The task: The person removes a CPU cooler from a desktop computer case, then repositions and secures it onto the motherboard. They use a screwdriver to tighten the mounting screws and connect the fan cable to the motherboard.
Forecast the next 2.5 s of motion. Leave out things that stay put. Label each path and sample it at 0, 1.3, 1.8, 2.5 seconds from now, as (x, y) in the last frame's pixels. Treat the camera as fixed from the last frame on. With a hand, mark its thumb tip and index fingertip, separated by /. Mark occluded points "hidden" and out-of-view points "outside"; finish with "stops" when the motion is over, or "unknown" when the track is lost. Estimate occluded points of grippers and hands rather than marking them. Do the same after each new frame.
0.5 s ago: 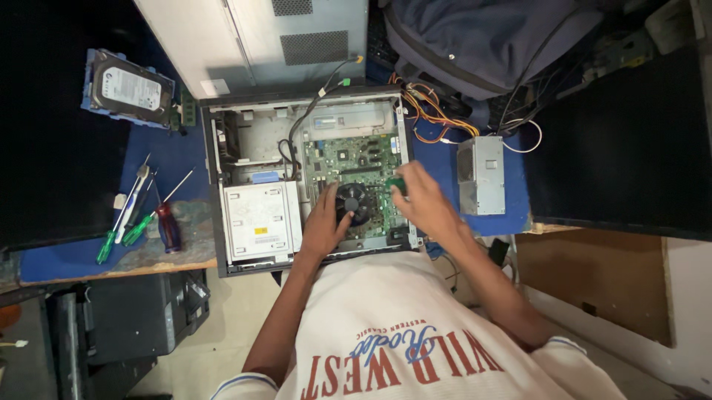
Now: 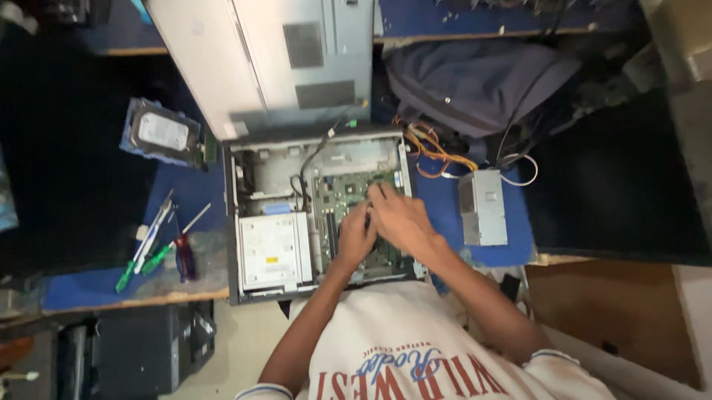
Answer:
green-handled screwdriver: (379, 191) (384, 199) (385, 206) (382, 212)
right hand: (371, 212)/(377, 196) (387, 219)/(378, 199) (380, 209)/(394, 201) (377, 221)/(389, 206)

